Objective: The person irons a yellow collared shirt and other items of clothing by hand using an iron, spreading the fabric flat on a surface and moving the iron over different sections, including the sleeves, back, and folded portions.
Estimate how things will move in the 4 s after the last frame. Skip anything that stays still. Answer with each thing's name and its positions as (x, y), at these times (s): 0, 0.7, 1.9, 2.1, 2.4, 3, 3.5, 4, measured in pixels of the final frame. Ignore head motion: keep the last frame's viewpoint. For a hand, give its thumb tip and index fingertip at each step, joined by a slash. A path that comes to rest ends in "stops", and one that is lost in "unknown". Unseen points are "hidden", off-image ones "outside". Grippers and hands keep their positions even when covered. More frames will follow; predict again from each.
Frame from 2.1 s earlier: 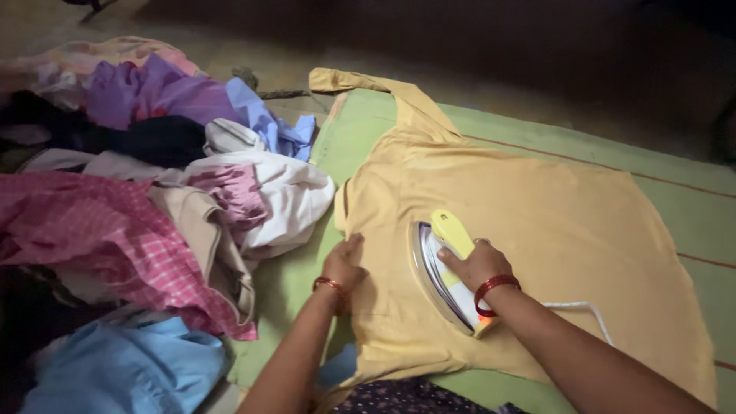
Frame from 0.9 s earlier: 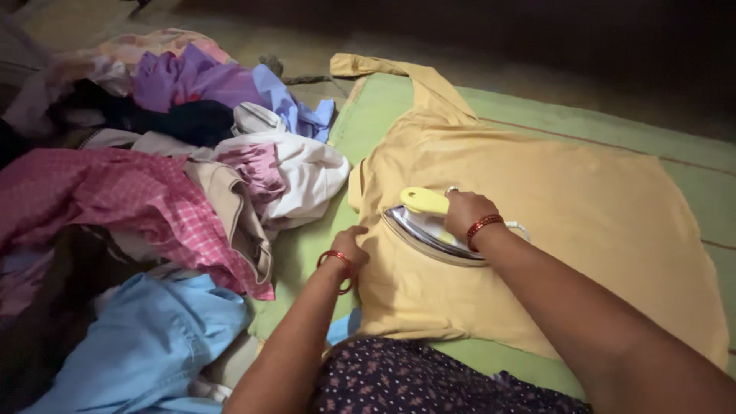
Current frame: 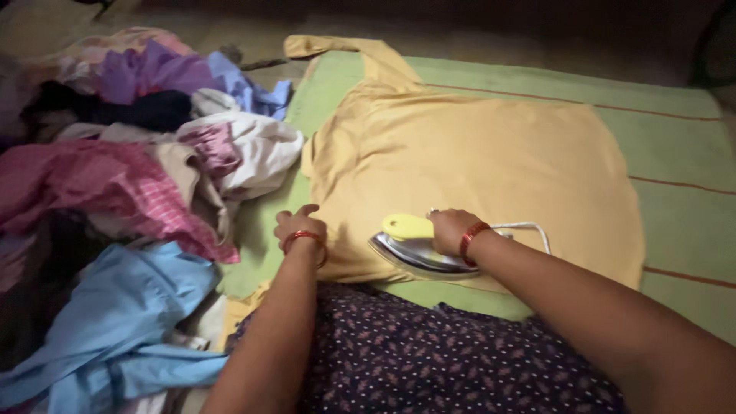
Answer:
yellow and white iron: (422, 246) (664, 276) (715, 251) stops
yellow collared shirt: (466, 184) (447, 191) (454, 193) (454, 194) (463, 191) (472, 187) (475, 183) (481, 185)
left hand: (315, 227)/(316, 207) (316, 229)/(314, 217) (319, 219)/(321, 207) (321, 224)/(320, 207) (303, 270)/(309, 264) (257, 243)/(257, 256) (183, 246)/(167, 237) (235, 308)/(227, 287)
right hand: (439, 238)/(432, 223) (690, 276)/(706, 259) (614, 238)/(630, 247) (608, 272)/(623, 259) (603, 301)/(620, 255) (634, 265)/(633, 258) (624, 254)/(636, 254) (622, 258)/(635, 260)

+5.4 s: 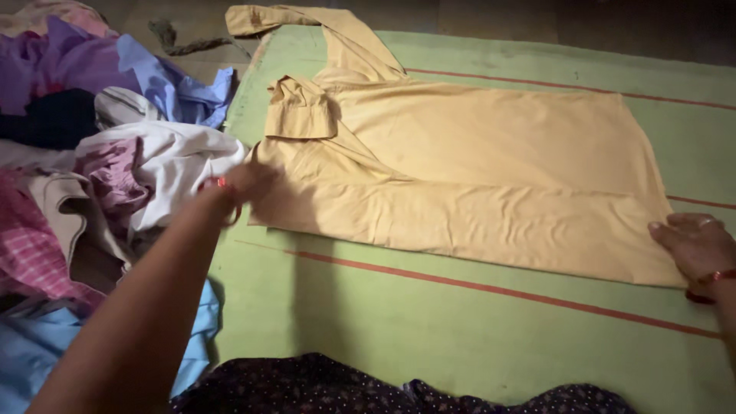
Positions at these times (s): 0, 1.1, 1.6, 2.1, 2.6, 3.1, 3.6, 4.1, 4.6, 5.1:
yellow and white iron: outside outside outside outside outside (455, 348) (400, 331) (327, 308) (288, 298) (289, 314)
yellow collared shirt: (460, 178) (450, 186) (435, 235) (439, 226) (450, 233) (448, 227) (447, 226) (452, 232) (451, 223) (459, 229)
left hand: (279, 172)/(266, 168) (244, 211)/(229, 199) (221, 260)/(211, 253) (215, 260)/(201, 250) (241, 255)/(241, 262) (276, 262)/(261, 245) (249, 259)/(249, 249) (260, 259)/(259, 264) (259, 252)/(265, 255) (281, 259)/(285, 263)
right hand: (652, 227)/(674, 224) (668, 276)/(676, 265) (648, 337)/(666, 324) (707, 330)/(728, 322) (711, 322)/outside (468, 354)/(480, 305) (409, 327)/(426, 292) (335, 297)/(360, 258) (303, 284)/(327, 249) (315, 292)/(330, 254)

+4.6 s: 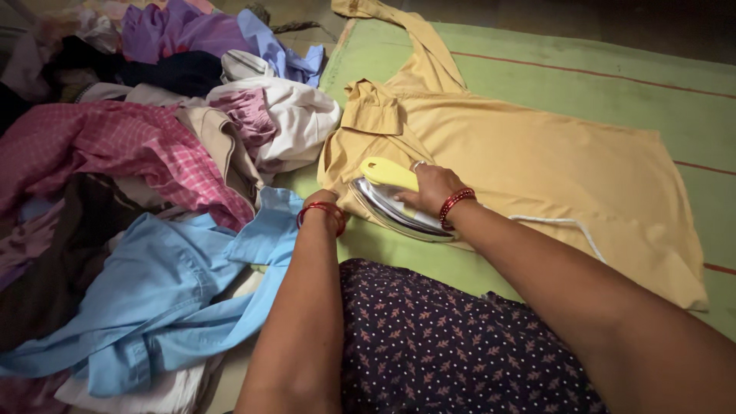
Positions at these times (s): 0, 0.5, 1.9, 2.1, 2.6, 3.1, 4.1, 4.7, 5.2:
yellow and white iron: (397, 199) (404, 207) (683, 264) (704, 270) outside outside outside stops
yellow collared shirt: (506, 178) (512, 185) (477, 175) (483, 173) (497, 186) (496, 176) (507, 191) (500, 192) (496, 187)
left hand: (335, 191)/(337, 195) (352, 199)/(353, 204) (343, 183)/(329, 183) (339, 176)/(324, 174) (332, 189)/(322, 180) (350, 182)/(342, 173) (354, 170)/(353, 168) (352, 178)/(347, 176) (351, 189)/(349, 185)
right hand: (397, 200)/(415, 177) (409, 204)/(420, 179) (670, 263)/(708, 254) (691, 261)/(735, 253) outside (402, 144)/(391, 130) outside (689, 145)/(691, 151) (679, 249)/(664, 254)

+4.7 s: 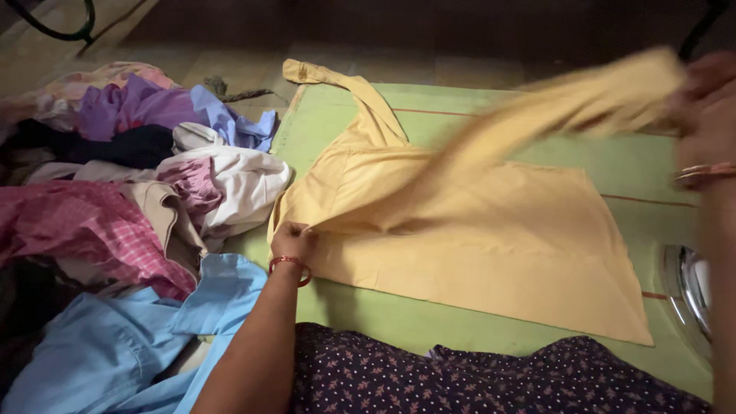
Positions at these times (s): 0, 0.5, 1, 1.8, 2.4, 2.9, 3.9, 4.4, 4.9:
yellow and white iron: (690, 293) (690, 293) (690, 293) (678, 276) (671, 265) (658, 258) (439, 194) (343, 171) (359, 185)
yellow collared shirt: (454, 236) (450, 231) (455, 231) (470, 228) (466, 235) (465, 233) (446, 241) (451, 237) (453, 240)
left hand: (311, 233)/(306, 232) (309, 244)/(308, 241) (302, 243)/(304, 234) (330, 244)/(319, 247) (359, 212)/(360, 199) (383, 210)/(369, 198) (371, 243)/(369, 232) (293, 215)/(279, 214) (281, 208)/(274, 212)
right hand: (620, 178)/(623, 183) (631, 277)/(619, 283) (614, 267)/(609, 264) (415, 207)/(422, 209) (584, 203)/(598, 192) (604, 228)/(619, 209) (471, 214)/(468, 190) (394, 200)/(404, 179) (420, 208)/(413, 188)

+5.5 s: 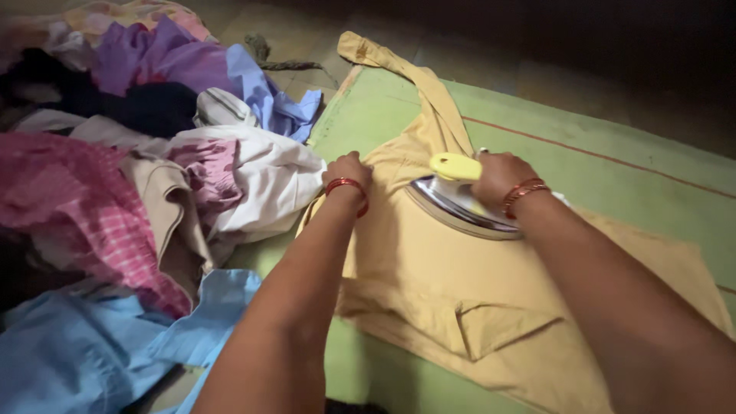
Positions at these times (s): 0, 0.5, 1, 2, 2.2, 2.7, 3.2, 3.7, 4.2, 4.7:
yellow and white iron: (466, 198) (504, 196) (437, 177) (406, 174) (435, 175) (474, 246) (421, 246) (523, 236) (684, 277) (730, 332)
yellow collared shirt: (500, 276) (508, 265) (487, 264) (459, 269) (462, 267) (491, 303) (486, 295) (495, 280) (526, 268) (526, 268)
left hand: (370, 167)/(357, 162) (387, 137)/(378, 133) (384, 141)/(377, 137) (308, 246)/(297, 249) (308, 246)/(295, 241) (306, 248)/(302, 241) (302, 243)/(299, 239) (306, 237)/(311, 235) (478, 246)/(471, 216) (499, 255)/(478, 209)
right hand: (473, 187)/(476, 170) (511, 186)/(519, 169) (446, 165)/(454, 150) (398, 161)/(421, 142) (425, 162)/(450, 149) (465, 235)/(489, 214) (419, 239)/(437, 218) (526, 219)/(550, 208) (685, 254)/(730, 258) (735, 306)/outside

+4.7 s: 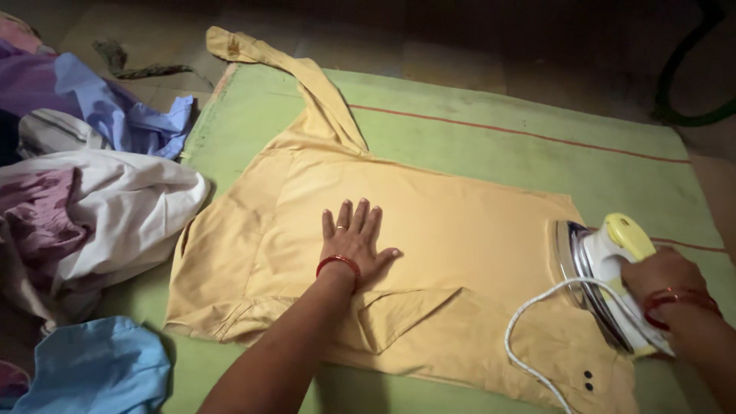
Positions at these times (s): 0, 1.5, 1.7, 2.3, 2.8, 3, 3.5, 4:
yellow and white iron: (612, 283) (437, 193) (378, 182) (312, 191) (455, 228) (543, 241) (684, 276) (701, 277)
yellow collared shirt: (414, 259) (414, 259) (414, 259) (414, 259) (414, 259) (414, 259) (414, 259) (437, 269)
left hand: (397, 251)/(374, 206) (283, 198)/(267, 167) (231, 198)/(218, 171) (238, 183)/(226, 156) (352, 228)/(333, 194) (361, 228)/(339, 192) (369, 248)/(367, 226) (337, 310)/(358, 291)
right hand: (612, 259)/(650, 258) (441, 186)/(450, 167) (380, 173)/(388, 159) (315, 177)/(326, 163) (465, 211)/(476, 201) (545, 222)/(573, 217) (666, 261)/(685, 261) (555, 311)/(546, 295)

